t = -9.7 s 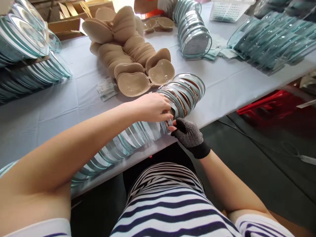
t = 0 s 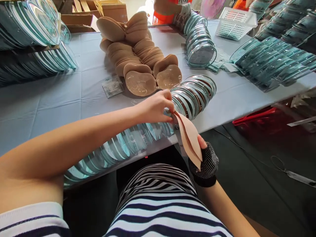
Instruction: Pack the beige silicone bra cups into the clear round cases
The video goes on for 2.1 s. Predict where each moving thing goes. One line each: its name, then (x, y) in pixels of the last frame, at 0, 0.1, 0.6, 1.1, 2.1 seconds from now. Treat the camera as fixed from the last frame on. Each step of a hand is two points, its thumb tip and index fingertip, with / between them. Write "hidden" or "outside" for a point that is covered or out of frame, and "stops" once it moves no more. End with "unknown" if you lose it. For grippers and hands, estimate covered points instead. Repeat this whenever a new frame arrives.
beige silicone bra cup pair: hidden (190, 133) (172, 116) (174, 120) hidden
left hand: (172, 119)/(173, 111) (171, 118)/(178, 99) (164, 120)/(177, 91) (172, 121)/(172, 121) (167, 125)/(169, 123)

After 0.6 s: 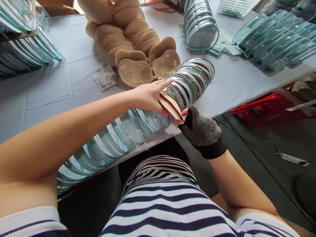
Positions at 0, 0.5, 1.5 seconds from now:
left hand: (163, 112)/(175, 79) (171, 113)/(171, 112) (167, 117)/(168, 115)
right hand: (174, 117)/(180, 109) (172, 117)/(170, 119) (172, 113)/(171, 113)

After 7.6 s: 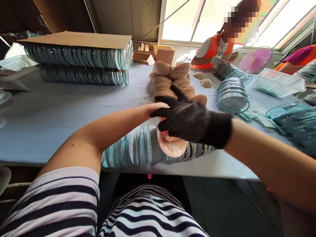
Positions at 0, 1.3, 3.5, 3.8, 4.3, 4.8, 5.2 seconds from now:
beige silicone bra cup pair: hidden (174, 142) (125, 124) (135, 125) (232, 135) (213, 155) (199, 165)
row of clear round cases: (151, 145) (151, 145) (151, 145) (151, 145) (151, 145) (151, 145) (160, 155)

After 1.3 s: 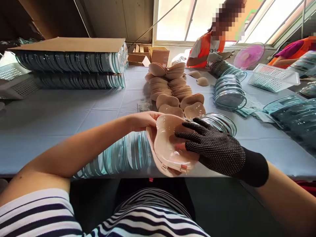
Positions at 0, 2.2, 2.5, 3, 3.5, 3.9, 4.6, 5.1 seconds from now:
beige silicone bra cup pair: (171, 144) (121, 129) (131, 129) (229, 133) (212, 155) (198, 165) (187, 148) (183, 141)
row of clear round cases: (146, 150) (146, 150) (146, 150) (146, 150) (146, 150) (159, 158) (163, 158) (164, 155)
left hand: (164, 130)/(175, 122) (103, 113)/(111, 112) (130, 127)/(127, 122) (180, 146)/(183, 143) (172, 148)/(174, 148) (187, 146)/(186, 145) (184, 151)/(195, 130) (185, 149)/(185, 135)
right hand: (187, 151)/(173, 148) (106, 111)/(106, 104) (163, 142)/(150, 117) (234, 143)/(240, 133) (221, 165)/(227, 151) (202, 179)/(209, 163) (193, 155)/(196, 149) (186, 155)/(185, 156)

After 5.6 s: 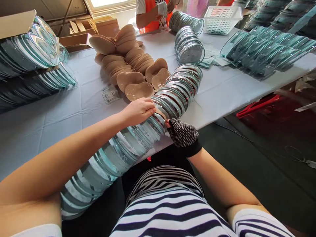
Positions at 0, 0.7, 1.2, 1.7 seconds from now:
left hand: (157, 110)/(154, 115) (160, 116)/(159, 117) (160, 114)/(157, 118) (164, 118)/(157, 119)
right hand: (167, 122)/(167, 123) (168, 127)/(166, 123) (165, 130)/(162, 130) (162, 129)/(165, 133)

